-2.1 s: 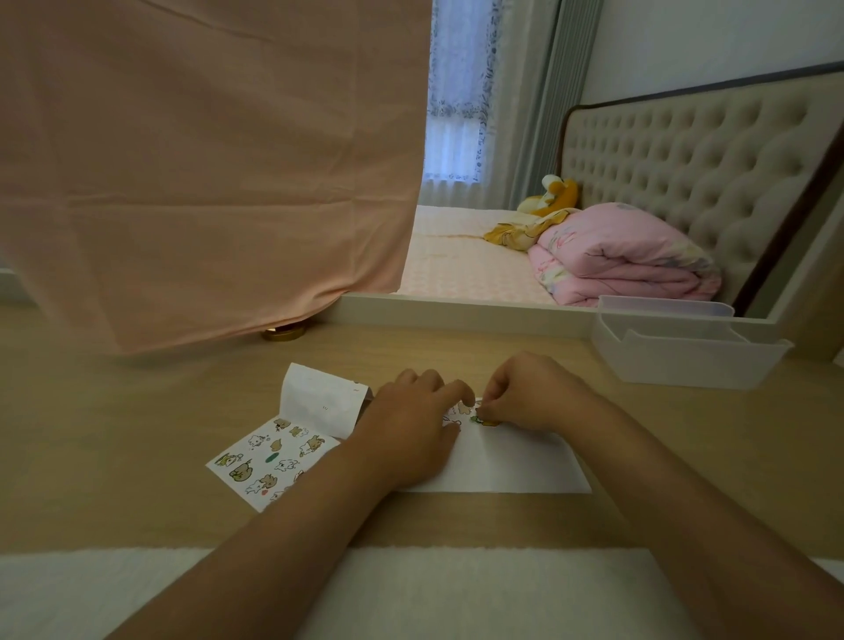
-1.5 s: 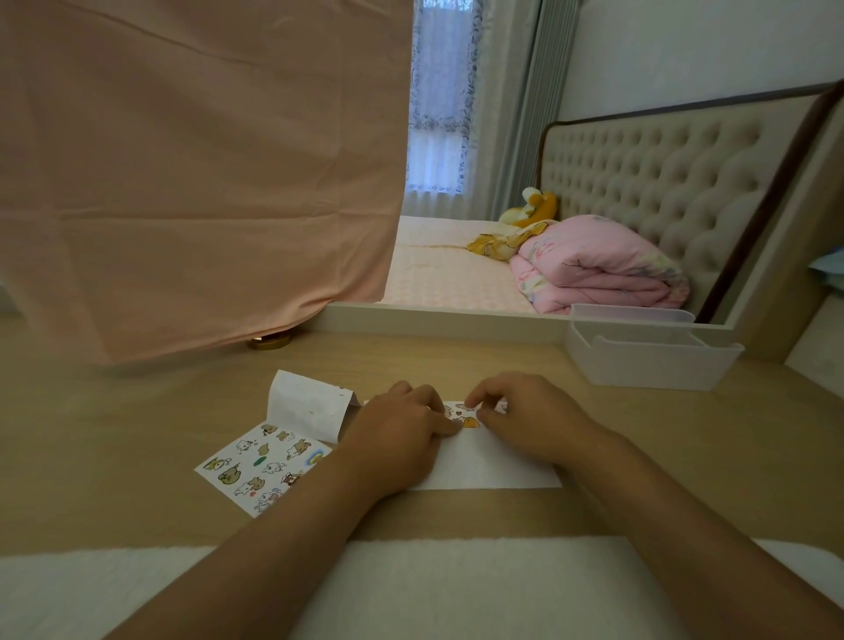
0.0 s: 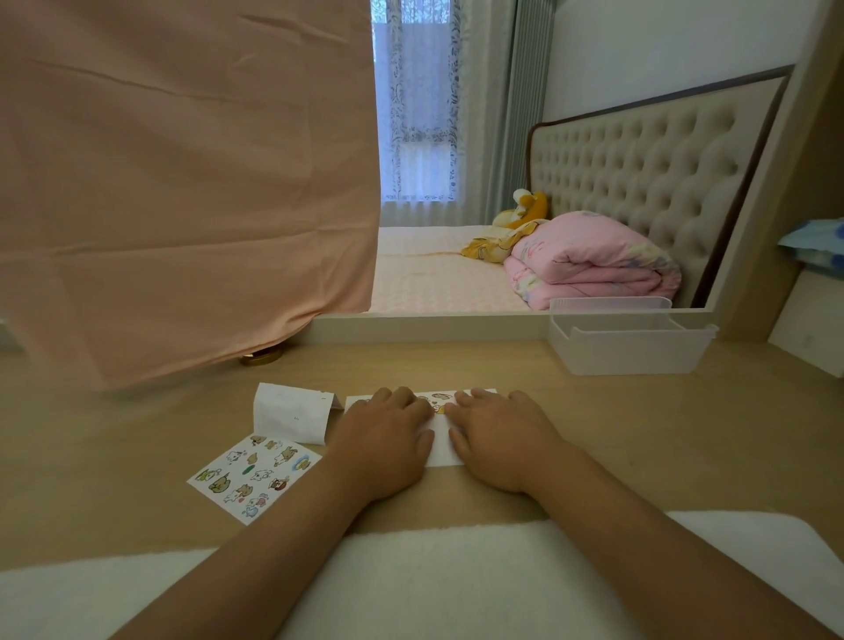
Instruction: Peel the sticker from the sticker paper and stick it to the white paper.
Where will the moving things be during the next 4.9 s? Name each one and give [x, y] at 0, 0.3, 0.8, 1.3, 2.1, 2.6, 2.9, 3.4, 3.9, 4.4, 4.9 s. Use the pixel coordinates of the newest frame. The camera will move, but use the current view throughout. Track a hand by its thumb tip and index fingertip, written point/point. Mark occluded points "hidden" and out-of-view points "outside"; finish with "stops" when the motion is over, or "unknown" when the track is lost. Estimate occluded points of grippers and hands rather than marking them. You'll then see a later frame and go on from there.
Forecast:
blank white backing paper: [293, 413] [293, 413] [293, 413] [294, 420] [441, 343] [593, 332] [612, 332] [629, 340] stops
cartoon sticker sheet: [253, 475] [253, 475] [253, 475] [253, 475] [253, 475] [253, 475] [253, 475] [253, 475] [294, 437] [268, 428] [257, 437]
left hand: [432, 423]/[432, 402] [433, 425]/[433, 401] [389, 380]/[406, 364] [272, 423]/[279, 375] [423, 349]/[417, 298] [576, 348]/[563, 308] [592, 352]/[575, 323] [520, 356]/[513, 326] [326, 436]/[323, 402] [321, 431]/[309, 379] [325, 450]/[307, 392]
right hand: [450, 421]/[447, 399] [447, 415]/[432, 405] [415, 400]/[407, 383] [315, 404]/[310, 396] [470, 336]/[457, 331] [614, 320]/[601, 315] [618, 318]/[612, 341] [539, 334]/[527, 330] [354, 426]/[341, 405] [330, 435]/[332, 418] [319, 437]/[322, 400]

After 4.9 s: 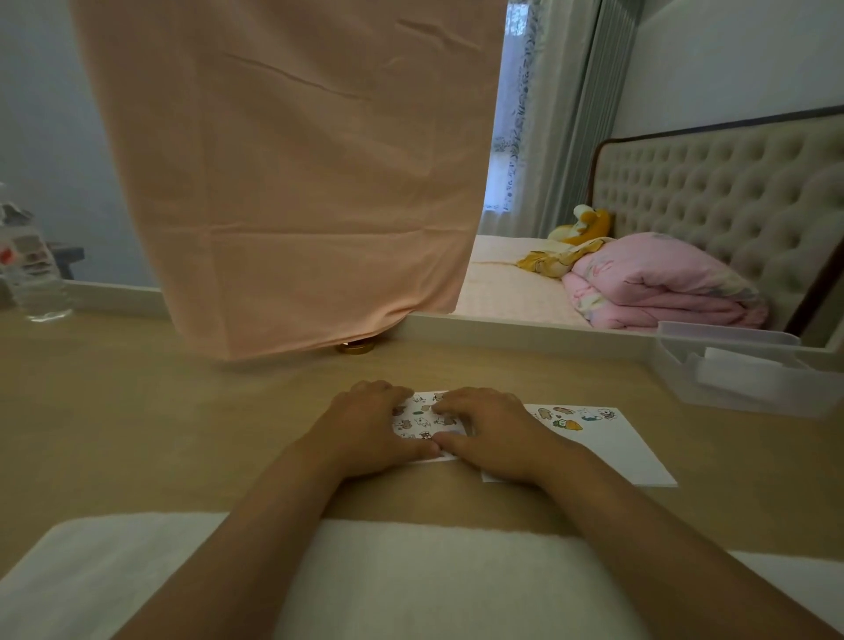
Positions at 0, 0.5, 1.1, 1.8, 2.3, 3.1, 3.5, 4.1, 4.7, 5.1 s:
cartoon sticker sheet: [422, 424] [425, 412] [436, 399] [456, 362] [427, 362] [425, 373] [420, 373] [419, 364] [409, 354] [422, 361]
left hand: [440, 445]/[414, 386] [426, 427]/[420, 376] [410, 385]/[419, 369] [415, 383]/[414, 374] [427, 374]/[432, 380] [424, 370]/[439, 374] [426, 371]/[436, 375] [423, 375]/[436, 383] [428, 376]/[439, 387] [432, 381]/[438, 394]
right hand: [432, 431]/[429, 395] [437, 385]/[441, 347] [457, 380]/[461, 329] [486, 356]/[482, 351] [437, 384]/[431, 374] [434, 374]/[429, 369] [441, 368]/[431, 366] [444, 373]/[434, 373] [436, 374]/[429, 372] [446, 373]/[441, 384]

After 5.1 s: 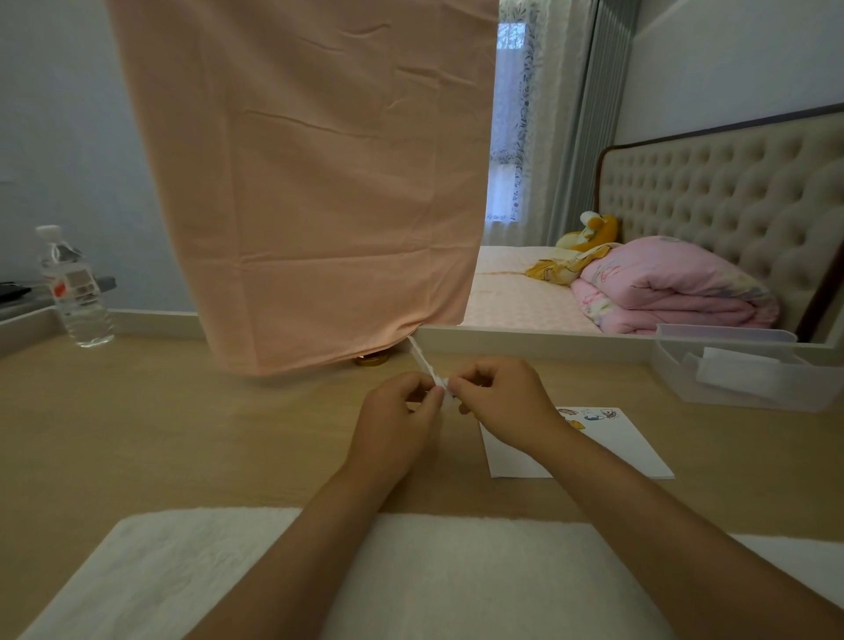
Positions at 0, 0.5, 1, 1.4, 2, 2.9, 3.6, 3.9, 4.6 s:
cartoon sticker sheet: [430, 369] [437, 377] [460, 426] [465, 446] [465, 446] [489, 452] [530, 425] stops
small brown cartoon sticker: [447, 388] [448, 392] [449, 384] [458, 403] [447, 381] [565, 371] [599, 420] [598, 422] [605, 424]
left hand: [440, 387]/[446, 399] [430, 391]/[442, 404] [413, 399]/[417, 416] [460, 410]/[459, 398] [434, 379]/[451, 379] [515, 390]/[520, 376] [583, 436]/[566, 406] [582, 436]/[565, 406] [579, 438]/[594, 415]
right hand: [452, 380]/[448, 390] [452, 383]/[441, 374] [457, 381]/[443, 368] [462, 406]/[435, 394] [450, 378]/[446, 381] [565, 368]/[573, 380] [592, 419]/[608, 429] [592, 419]/[608, 431] [614, 417]/[610, 403]

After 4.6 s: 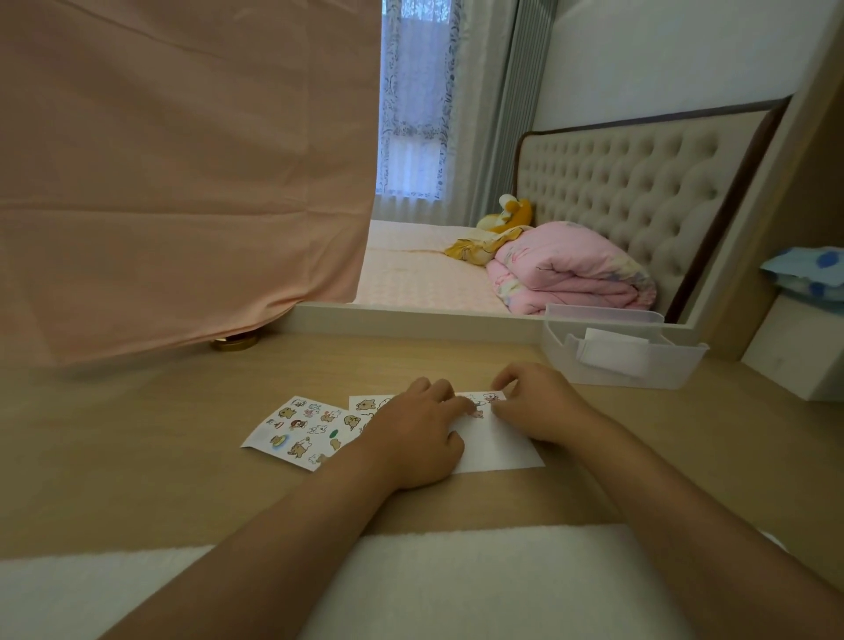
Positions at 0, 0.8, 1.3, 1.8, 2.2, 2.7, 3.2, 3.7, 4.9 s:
cartoon sticker sheet: [306, 431] [306, 431] [306, 431] [306, 431] [294, 474] [292, 432] [284, 396] [302, 390] [294, 406]
left hand: [454, 427]/[473, 400] [466, 435]/[476, 415] [461, 430]/[467, 407] [350, 405]/[371, 379] [323, 460]/[325, 420] [279, 394]/[276, 373] [272, 401]/[284, 391] [313, 408]/[331, 402] [315, 399]/[332, 403]
right hand: [494, 402]/[492, 387] [495, 427]/[475, 412] [496, 421]/[479, 411] [439, 414]/[416, 386] [335, 478]/[330, 420] [380, 410]/[358, 388] [391, 421]/[355, 377] [329, 411]/[326, 396] [334, 401]/[319, 402]

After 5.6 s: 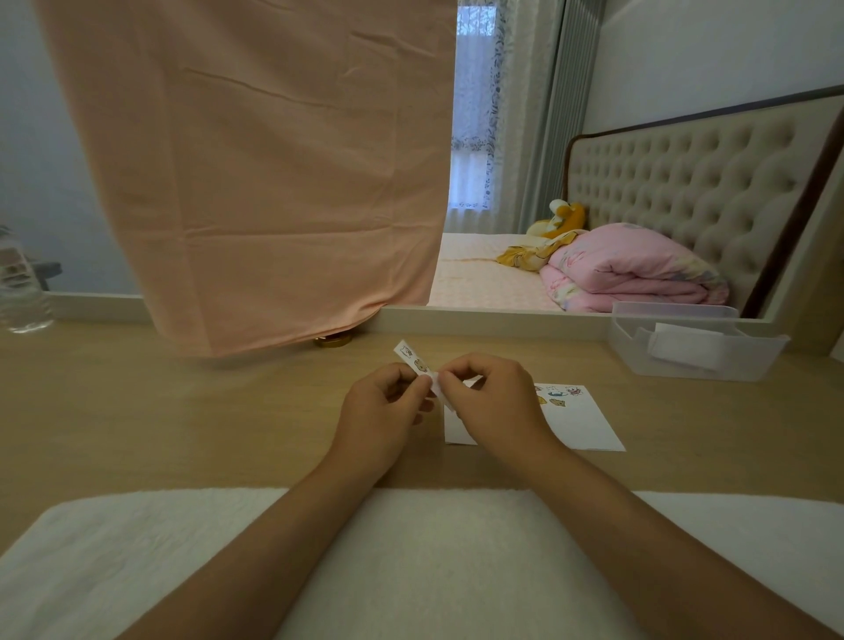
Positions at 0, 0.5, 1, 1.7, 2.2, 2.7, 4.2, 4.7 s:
cartoon sticker sheet: [423, 371] [426, 376] [431, 386] [449, 402] stops
small white cartoon sticker: [435, 380] [442, 386] [455, 379] [449, 390] [449, 383] [468, 370] [583, 399] [584, 403]
left hand: [424, 378]/[431, 385] [416, 379]/[429, 384] [395, 378]/[395, 393] [439, 397]/[438, 394] [439, 384]/[441, 388] [448, 364]/[457, 357] [569, 398]/[563, 380] [568, 397]/[591, 394]
right hand: [442, 372]/[436, 381] [448, 373]/[439, 388] [461, 373]/[452, 381] [447, 391]/[438, 400] [457, 383]/[452, 374] [477, 364]/[474, 368] [580, 394]/[586, 399] [608, 378]/[582, 378]

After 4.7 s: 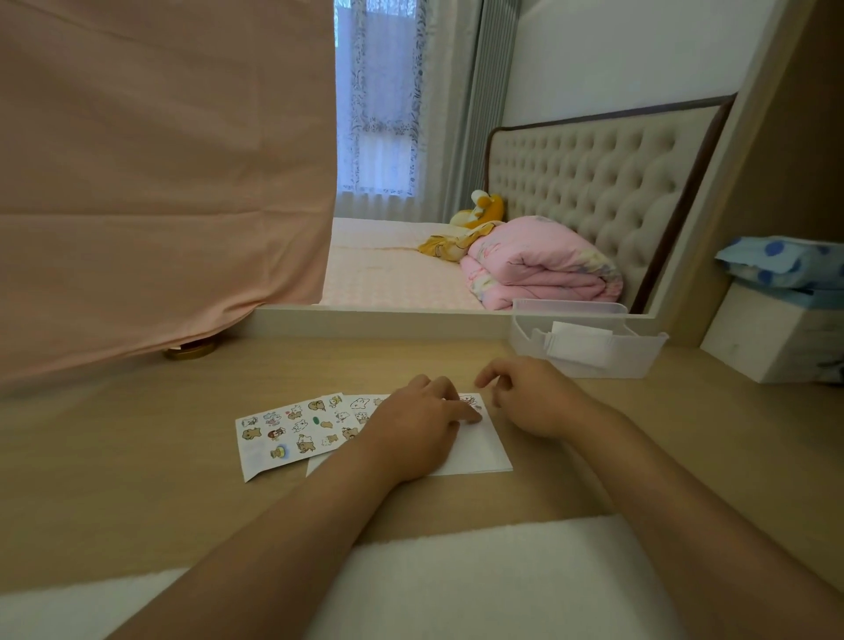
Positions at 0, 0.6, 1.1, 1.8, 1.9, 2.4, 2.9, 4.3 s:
cartoon sticker sheet: [293, 431] [293, 431] [293, 431] [293, 436] [274, 443] [233, 409] [236, 380] [228, 419]
left hand: [458, 411]/[484, 405] [464, 412]/[486, 402] [454, 415]/[467, 413] [273, 441]/[291, 393] [260, 471]/[269, 402] [230, 401]/[219, 401] [211, 415]/[215, 410] [218, 394]/[240, 392]
right hand: [500, 386]/[475, 387] [492, 406]/[468, 398] [495, 408]/[477, 405] [313, 439]/[307, 405] [287, 451]/[280, 405] [281, 416]/[267, 403] [279, 409]/[260, 384] [231, 396]/[242, 389]

